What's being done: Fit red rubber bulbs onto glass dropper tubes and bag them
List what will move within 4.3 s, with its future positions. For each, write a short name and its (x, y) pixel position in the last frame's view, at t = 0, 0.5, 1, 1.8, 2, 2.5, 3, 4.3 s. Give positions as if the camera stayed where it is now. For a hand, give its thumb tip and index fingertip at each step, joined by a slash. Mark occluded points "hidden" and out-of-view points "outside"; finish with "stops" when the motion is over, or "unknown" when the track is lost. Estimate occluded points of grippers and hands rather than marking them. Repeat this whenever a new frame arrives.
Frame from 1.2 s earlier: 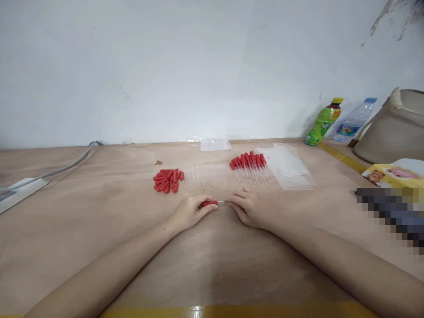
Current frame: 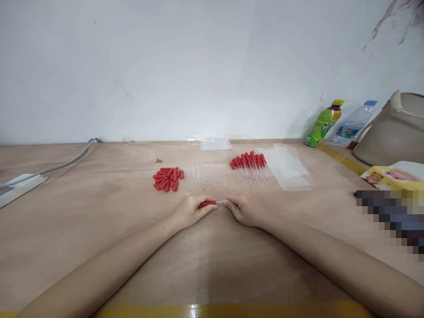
red rubber bulb: (208, 203) (228, 175) hidden hidden hidden hidden hidden hidden
clear glass dropper tube: (222, 202) (238, 185) hidden hidden hidden hidden hidden hidden
clear glass dropper tube: hidden hidden hidden hidden hidden (231, 180) (223, 198) (221, 197)
left hand: (214, 206)/(216, 203) (207, 200)/(209, 191) (207, 200)/(209, 199) (202, 195)/(201, 194) (188, 186)/(180, 184) (180, 187)/(173, 189) (205, 198)/(203, 196) (212, 200)/(213, 201)
right hand: (225, 201)/(228, 209) (238, 186)/(240, 195) (243, 167)/(246, 173) (225, 171)/(229, 173) (226, 171)/(229, 174) (237, 187)/(239, 188) (231, 201)/(232, 198) (228, 197)/(226, 201)

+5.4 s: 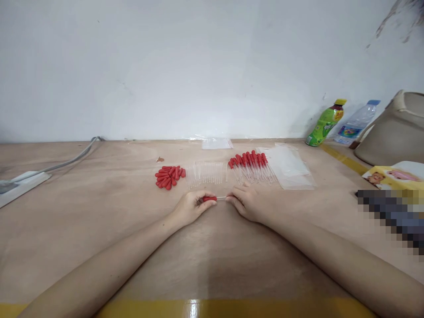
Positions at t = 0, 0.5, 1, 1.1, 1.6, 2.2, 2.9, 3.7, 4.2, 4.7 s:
red rubber bulb: (209, 199) (208, 199) (207, 202) (208, 202) (230, 166) hidden hidden hidden hidden hidden
clear glass dropper tube: (223, 198) (223, 198) (221, 201) (221, 202) (239, 176) hidden hidden hidden hidden hidden
red rubber bulb: hidden hidden hidden hidden hidden hidden hidden hidden (179, 175) (207, 195)
left hand: (215, 201)/(216, 199) (214, 203)/(215, 199) (214, 206)/(215, 201) (214, 206)/(216, 201) (211, 202)/(212, 189) (210, 202)/(215, 195) (211, 202)/(215, 196) (182, 176)/(179, 174) (184, 174)/(182, 174) (202, 197)/(204, 195)
right hand: (228, 198)/(227, 201) (231, 197)/(229, 201) (226, 202)/(230, 209) (225, 201)/(229, 209) (242, 180)/(243, 186) (247, 160)/(248, 167) (228, 171)/(233, 174) (239, 186)/(241, 187) (236, 188)/(240, 187) (241, 190)/(243, 192)

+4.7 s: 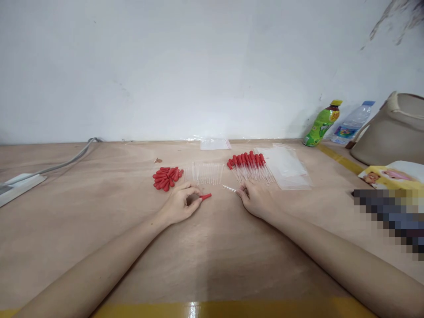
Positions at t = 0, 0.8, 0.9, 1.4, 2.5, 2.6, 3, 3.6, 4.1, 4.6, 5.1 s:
red rubber bulb: (205, 196) (206, 192) (207, 192) (209, 198) (207, 200) (207, 200) (206, 200) (231, 161) hidden hidden hidden
clear glass dropper tube: (231, 189) (222, 193) (222, 194) (221, 197) (221, 199) (221, 200) (220, 198) (238, 171) hidden hidden hidden
left hand: (200, 198)/(202, 196) (208, 194)/(208, 193) (209, 195)/(210, 192) (212, 200)/(215, 200) (213, 204)/(214, 202) (214, 204)/(214, 203) (213, 203)/(214, 201) (209, 200)/(212, 193) (209, 200)/(211, 194) (208, 200)/(211, 195) (203, 195)/(204, 194)
right hand: (239, 190)/(242, 193) (229, 195)/(230, 197) (229, 195)/(229, 198) (228, 197)/(228, 201) (227, 199)/(226, 204) (226, 200)/(227, 206) (223, 198)/(228, 206) (236, 168)/(239, 178) (233, 168)/(238, 173) (225, 169)/(230, 174) (225, 171)/(227, 170)

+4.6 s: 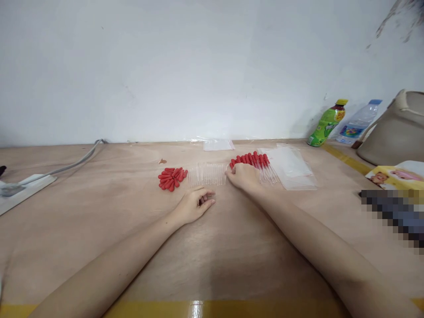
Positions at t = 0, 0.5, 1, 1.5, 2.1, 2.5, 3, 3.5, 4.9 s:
red rubber bulb: hidden hidden (178, 174) (179, 175) (206, 197) (208, 195) (211, 200) stops
clear glass dropper tube: hidden (225, 165) (231, 184) (231, 185) (226, 192) (223, 193) (223, 199) stops
left hand: (213, 200)/(216, 195) (208, 195)/(208, 194) (185, 172)/(181, 172) (186, 172)/(185, 172) (208, 198)/(212, 197) (212, 198)/(214, 196) (215, 201)/(215, 201) stops
right hand: (229, 170)/(234, 175) (229, 171)/(231, 170) (242, 189)/(238, 188) (241, 189)/(235, 188) (237, 194)/(234, 194) (233, 197)/(230, 198) (232, 201)/(229, 204) (234, 199)/(230, 203) (234, 199)/(233, 204)

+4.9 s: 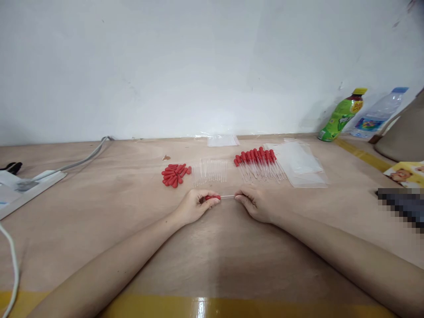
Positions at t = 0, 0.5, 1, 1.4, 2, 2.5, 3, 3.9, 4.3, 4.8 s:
red rubber bulb: (213, 197) (212, 201) (213, 202) (213, 203) (239, 161) hidden hidden hidden hidden hidden
clear glass dropper tube: (229, 196) (228, 200) (227, 201) (227, 202) (248, 171) hidden hidden hidden hidden hidden
red rubber bulb: hidden hidden hidden hidden hidden hidden hidden (183, 171) (202, 183) (208, 187)
clear glass dropper tube: hidden hidden hidden hidden hidden hidden hidden (236, 177) (235, 184) (230, 188)
left hand: (219, 201)/(221, 199) (219, 204)/(222, 203) (219, 205)/(222, 204) (219, 205)/(223, 204) (214, 197)/(217, 186) (214, 198)/(217, 194) (211, 196)/(214, 194) (188, 170)/(185, 170) (195, 184)/(196, 181) (211, 188)/(212, 189)
right hand: (238, 196)/(237, 201) (237, 199)/(235, 204) (233, 200)/(232, 206) (232, 201)/(235, 211) (252, 172)/(254, 180) (258, 162)/(263, 171) (228, 168)/(234, 172) (241, 179)/(242, 183) (244, 189)/(240, 187) (239, 190)/(237, 191)

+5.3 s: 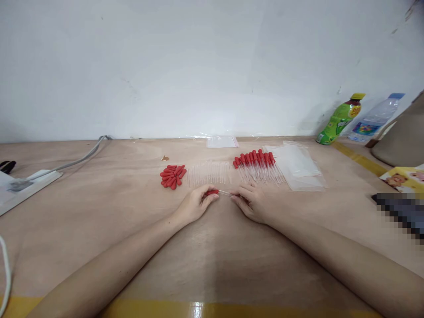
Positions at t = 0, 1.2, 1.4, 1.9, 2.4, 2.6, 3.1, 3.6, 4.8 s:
red rubber bulb: (213, 192) (212, 198) (212, 200) (220, 184) hidden hidden hidden hidden hidden
clear glass dropper tube: (226, 193) (226, 198) (226, 199) (233, 187) hidden hidden hidden hidden hidden
clear glass dropper tube: hidden hidden hidden hidden hidden hidden hidden (240, 177) (227, 196)
left hand: (217, 195)/(218, 194) (218, 202)/(219, 200) (219, 204)/(220, 201) (214, 198)/(215, 184) (212, 197)/(215, 193) (213, 197)/(215, 193) (203, 187)/(200, 186) (183, 179)/(178, 181) (217, 196)/(220, 194)
right hand: (234, 198)/(230, 198) (235, 198)/(231, 201) (234, 199)/(231, 203) (240, 187)/(239, 192) (250, 163)/(252, 172) (246, 164)/(251, 171) (231, 173)/(234, 175) (245, 181)/(246, 183) (236, 198)/(230, 199)

